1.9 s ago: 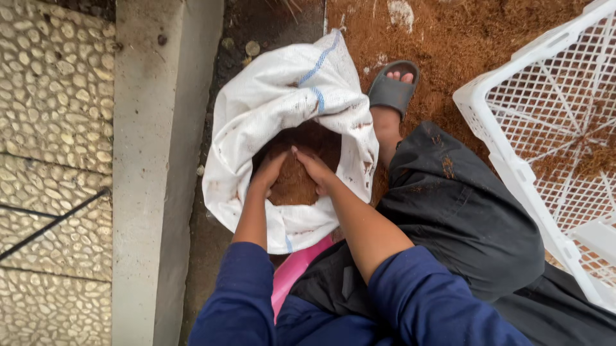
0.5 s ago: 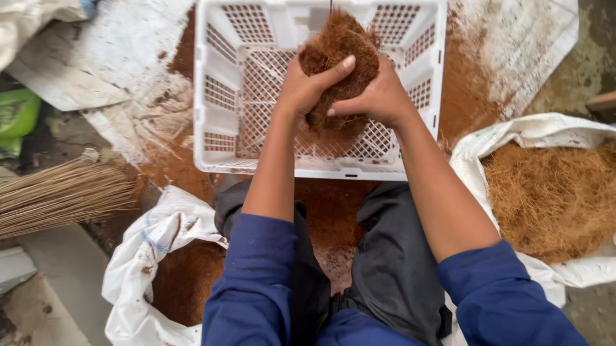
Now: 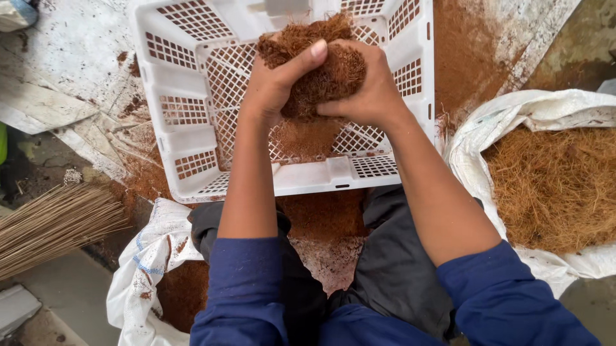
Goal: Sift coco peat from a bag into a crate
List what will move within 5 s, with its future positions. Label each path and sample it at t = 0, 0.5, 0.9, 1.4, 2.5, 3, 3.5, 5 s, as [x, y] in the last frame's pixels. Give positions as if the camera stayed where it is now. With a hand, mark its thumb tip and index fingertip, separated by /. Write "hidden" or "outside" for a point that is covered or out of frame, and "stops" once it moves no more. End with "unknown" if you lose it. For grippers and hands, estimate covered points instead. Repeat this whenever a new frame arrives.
clump of brown coco peat: [313, 69] [309, 66] [310, 69] [306, 65] [296, 65] [248, 45] [288, 48] [301, 54]
left hand: [324, 60]/[317, 53] [319, 48]/[308, 40] [323, 54]/[318, 46] [324, 43]/[314, 39] [285, 54]/[255, 44] [269, 46]/[253, 45] [320, 77]/[310, 61] [293, 71]/[311, 53]
right hand: [318, 109]/[324, 59] [332, 105]/[321, 40] [322, 76]/[323, 59] [328, 76]/[326, 46] [376, 98]/[343, 70] [343, 103]/[337, 77] [308, 99]/[300, 63] [387, 87]/[350, 73]

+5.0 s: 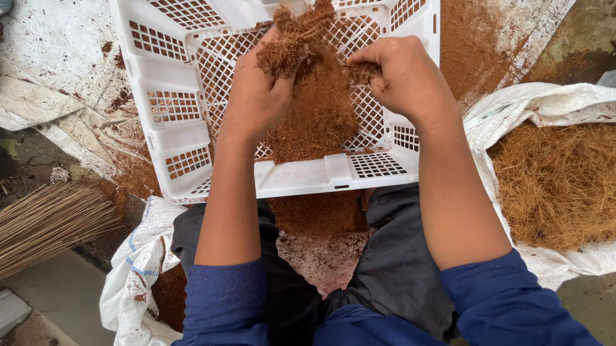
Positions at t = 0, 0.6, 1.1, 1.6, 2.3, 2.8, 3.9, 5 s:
clump of brown coco peat: [298, 46] [257, 50] [297, 100] [300, 94] [311, 102] stops
left hand: [291, 66]/[311, 46] [258, 53]/[260, 44] [241, 36]/[245, 67] [231, 87]/[191, 36] [226, 103]/[204, 76] [237, 110]/[211, 81] [228, 119]/[197, 98] [207, 114]/[192, 112]
right hand: [391, 82]/[351, 67] [343, 101]/[341, 74] [335, 108]/[332, 80] [275, 141]/[237, 139] [308, 94]/[339, 105] [311, 77]/[344, 91] [298, 75]/[349, 71] [237, 122]/[242, 120]

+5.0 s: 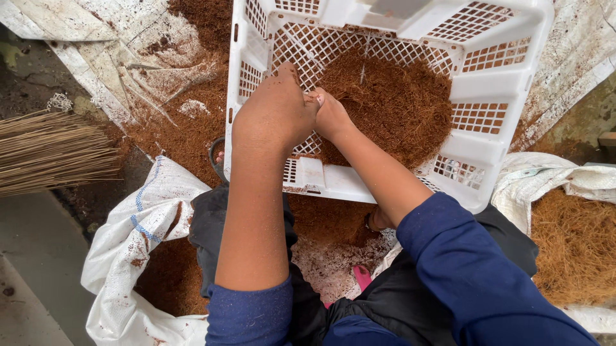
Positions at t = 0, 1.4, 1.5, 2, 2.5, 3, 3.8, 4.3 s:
clump of brown coco peat: [383, 111] [390, 114] [393, 115] [408, 114] [389, 116] [395, 113] [387, 112] [379, 112]
left hand: [315, 94]/[291, 87] [363, 100]/[334, 86] [370, 102]/[342, 89] [400, 119]/[372, 102] [387, 117]/[360, 100] [385, 118]/[356, 101] [375, 104]/[350, 88] [370, 100]/[346, 87]
right hand: [302, 109]/[305, 108] [437, 84]/[439, 109] [443, 79]/[434, 115] [421, 104]/[413, 92] [392, 135]/[404, 88] [370, 122]/[376, 101] [395, 138]/[397, 116] [409, 87]/[414, 79]

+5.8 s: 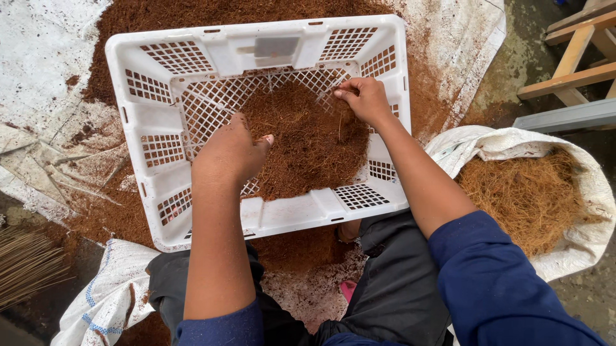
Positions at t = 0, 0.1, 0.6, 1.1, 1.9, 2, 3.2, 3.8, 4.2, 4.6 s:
left hand: [265, 140]/[243, 134] [265, 142]/[243, 135] [272, 135]/[249, 129] [278, 139]/[255, 131] [275, 175]/[306, 157] [272, 187]/[293, 159] [287, 188]/[300, 164] [312, 235]/[293, 182] [237, 276]/[194, 211] outside/[135, 344]
right hand: [337, 97]/[342, 97] [339, 83]/[350, 106] [327, 146]/[323, 127] [339, 123]/[349, 90] [342, 168]/[326, 143] [350, 163]/[343, 140] [439, 266]/[386, 168] [354, 209]/[339, 176] unknown

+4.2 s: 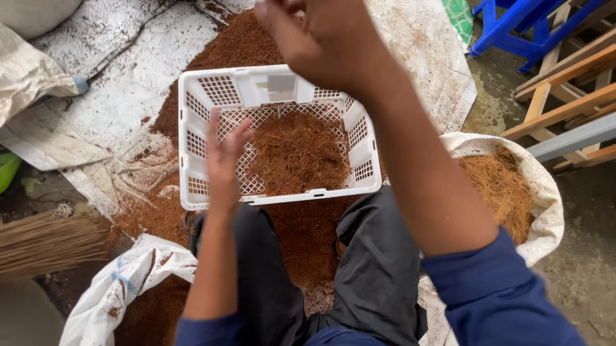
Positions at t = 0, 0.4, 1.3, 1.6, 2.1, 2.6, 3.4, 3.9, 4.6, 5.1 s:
clump of brown coco peat: hidden hidden hidden hidden [202, 334] [140, 321] [289, 124] [295, 102] [299, 109] [303, 105]
left hand: [233, 145]/[215, 121] [157, 304]/[149, 300] outside/[188, 331] [229, 345]/[205, 317] outside/[213, 332] [145, 301]/[123, 314] [297, 107]/[291, 105] [299, 98]/[284, 89] [298, 120]/[289, 104] [294, 108]/[289, 108]

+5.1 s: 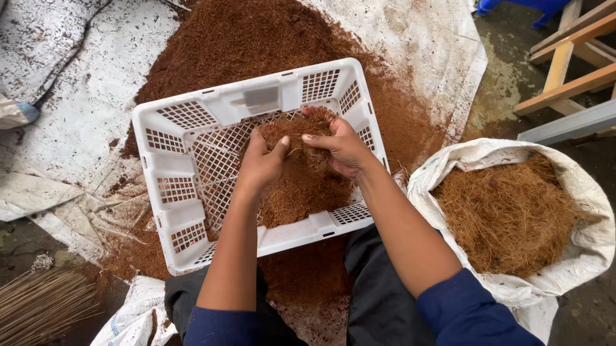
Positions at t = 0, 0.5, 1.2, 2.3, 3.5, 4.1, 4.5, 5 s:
clump of brown coco peat: hidden hidden hidden hidden outside outside [150, 201] [227, 131]
left hand: [287, 142]/[281, 138] [275, 128]/[278, 155] [295, 144]/[286, 125] outside outside outside [162, 197]/[132, 188] [234, 128]/[239, 122]
right hand: [304, 148]/[306, 124] [307, 136]/[312, 119] [320, 130]/[317, 118] outside outside outside [203, 246]/[189, 208] [310, 138]/[310, 128]

